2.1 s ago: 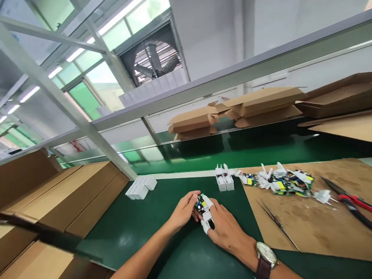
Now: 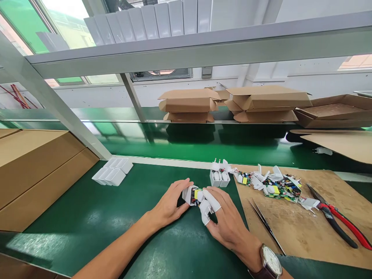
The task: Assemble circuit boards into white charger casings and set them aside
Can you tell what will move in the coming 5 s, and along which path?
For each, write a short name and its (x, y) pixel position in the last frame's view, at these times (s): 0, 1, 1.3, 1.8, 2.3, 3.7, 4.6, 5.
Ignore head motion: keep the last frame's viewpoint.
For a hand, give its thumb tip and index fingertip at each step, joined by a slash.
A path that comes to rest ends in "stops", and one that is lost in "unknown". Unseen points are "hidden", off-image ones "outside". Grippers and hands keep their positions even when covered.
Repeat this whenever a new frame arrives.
white charger casing: (188, 195) (188, 195) (191, 199) (194, 203) (196, 205) (194, 202) (191, 195) (197, 177)
left hand: (188, 201)/(190, 182) (188, 202)/(189, 180) (194, 210)/(193, 183) (190, 201)/(191, 177) (197, 218)/(187, 176) (197, 219)/(189, 183) (191, 201)/(185, 176) (197, 183)/(190, 161)
right hand: (212, 210)/(203, 191) (210, 208)/(204, 190) (207, 210)/(201, 193) (200, 210)/(190, 200) (208, 211)/(195, 208) (202, 202)/(198, 195) (199, 205)/(194, 193) (192, 219)/(182, 211)

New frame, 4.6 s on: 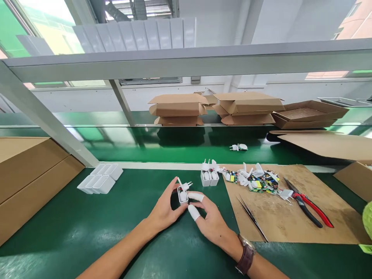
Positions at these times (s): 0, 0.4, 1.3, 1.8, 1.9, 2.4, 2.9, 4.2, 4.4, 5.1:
white charger casing: (183, 196) (189, 178) (199, 180) stops
white charger casing: (117, 172) (117, 172) (113, 173) (177, 193) (178, 197) (181, 200) (173, 194) (175, 198) (175, 197) (181, 197)
circuit board with white plug: (239, 147) (239, 147) (239, 147) (239, 147) (239, 147) (205, 147) (205, 167) (190, 209) (191, 207) (199, 199)
left hand: (184, 202)/(177, 178) (189, 185)/(181, 164) (116, 170)/(116, 170) (176, 193)/(174, 196) (181, 201)/(176, 202) (183, 213)/(181, 205) (176, 197)/(172, 203) (179, 212)/(178, 187) (176, 207)/(177, 185) (181, 204)/(178, 180)
right hand: (191, 205)/(186, 194) (185, 220)/(175, 213) (189, 218)/(177, 216) (212, 179)/(203, 169) (221, 165)/(214, 155) (205, 147)/(206, 145) (220, 153)/(217, 152) (206, 223)/(193, 200) (207, 218)/(193, 197) (205, 206)/(200, 189)

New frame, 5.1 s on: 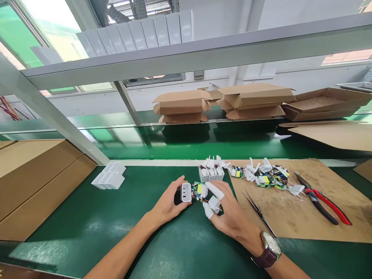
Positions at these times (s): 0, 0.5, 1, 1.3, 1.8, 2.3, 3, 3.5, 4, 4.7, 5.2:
white charger casing: (186, 192) (186, 196) (187, 196) (187, 196) (187, 197) (192, 199) (192, 194) (192, 197) (192, 200) stops
left hand: (187, 200)/(183, 176) (188, 201)/(188, 180) (187, 201)/(189, 181) (187, 201)/(189, 181) (190, 202)/(191, 181) (191, 205)/(190, 178) (194, 211)/(183, 175) (192, 210)/(182, 177) (189, 204)/(189, 186) (193, 209)/(185, 181) (194, 210)/(189, 188)
right hand: (210, 201)/(204, 184) (211, 210)/(200, 189) (210, 209)/(198, 189) (209, 208)/(199, 187) (209, 209)/(198, 189) (204, 205)/(196, 193) (202, 201)/(192, 196) (203, 207)/(191, 201) (202, 208)/(193, 202) (199, 201)/(194, 194) (197, 196)/(191, 196)

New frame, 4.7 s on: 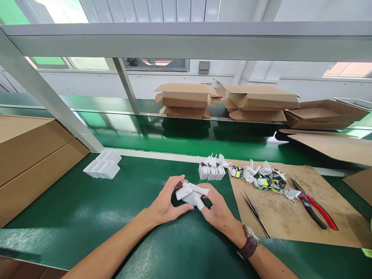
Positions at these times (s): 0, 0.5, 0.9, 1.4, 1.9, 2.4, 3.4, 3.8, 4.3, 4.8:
white charger casing: (191, 197) (193, 198) (186, 190) (196, 170) (194, 167) stops
white charger casing: (113, 171) (113, 171) (113, 171) (113, 171) (113, 171) (150, 174) (183, 190) (179, 189) (182, 191) (178, 187)
circuit board with white plug: hidden hidden hidden hidden hidden hidden (285, 163) (205, 196) (195, 193) (193, 197)
left hand: (190, 205)/(185, 177) (192, 207)/(190, 184) (185, 195)/(183, 174) (194, 174)/(190, 156) (159, 171)/(157, 159) (147, 172)/(144, 175) (185, 196)/(185, 188) (185, 192)/(184, 186) (186, 202)/(187, 186) (182, 199)/(180, 175)
right hand: (197, 198)/(192, 190) (197, 193)/(189, 192) (197, 195)/(192, 185) (216, 178)/(217, 168) (205, 192)/(202, 178) (201, 196)/(192, 187) (285, 163)/(281, 157) (207, 186)/(203, 184) (210, 194)/(199, 186) (197, 207)/(198, 194)

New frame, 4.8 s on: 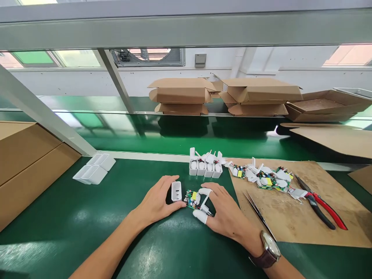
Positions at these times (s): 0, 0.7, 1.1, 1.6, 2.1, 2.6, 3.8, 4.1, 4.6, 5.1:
white charger casing: (177, 191) (177, 191) (183, 195) (182, 194) (182, 195) (183, 196) (184, 196) (185, 197) (190, 199) (193, 199)
circuit board with white plug: (193, 199) (198, 187) (198, 185) (191, 196) (190, 195) (190, 195) (190, 195) (190, 196) hidden hidden
left hand: (181, 202)/(178, 177) (181, 201)/(176, 170) (186, 206)/(186, 186) (182, 197)/(187, 179) (181, 197)/(189, 181) (181, 197)/(189, 181) (183, 198)/(190, 182) (186, 201)/(191, 184) (186, 196)/(184, 173) (192, 210)/(180, 172)
right hand: (198, 210)/(198, 196) (208, 195)/(201, 181) (208, 196)/(206, 180) (204, 208)/(193, 190) (205, 208)/(194, 189) (205, 208)/(195, 187) (204, 208)/(195, 186) (203, 210)/(192, 189) (200, 203)/(191, 195) (201, 203)/(189, 201)

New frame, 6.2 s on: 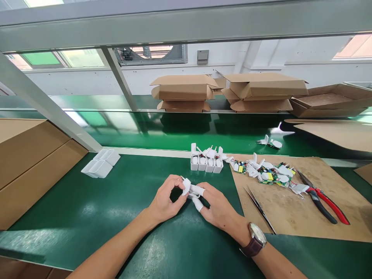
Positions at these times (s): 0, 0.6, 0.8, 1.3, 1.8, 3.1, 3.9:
white charger casing: (202, 165) (202, 165) (202, 165) (202, 165) (202, 165) (185, 140) (174, 139)
white charger casing: (195, 164) (195, 164) (195, 164) (195, 164) (195, 164) (180, 140) (169, 139)
white charger casing: (193, 192) (192, 191) (194, 191) (193, 192) (185, 184) (174, 140) (163, 139)
group of assembled white chargers: (214, 166) (214, 166) (214, 166) (214, 166) (214, 166) (194, 140) (183, 140)
left hand: (185, 191)/(184, 189) (192, 201)/(185, 174) (194, 202)/(186, 174) (193, 202)/(186, 175) (184, 187)/(179, 168) (175, 143)/(169, 133) (131, 155)/(126, 147)
right hand: (198, 198)/(190, 191) (199, 192)/(192, 184) (199, 187)/(191, 182) (198, 188)/(189, 184) (196, 192)/(191, 182) unknown

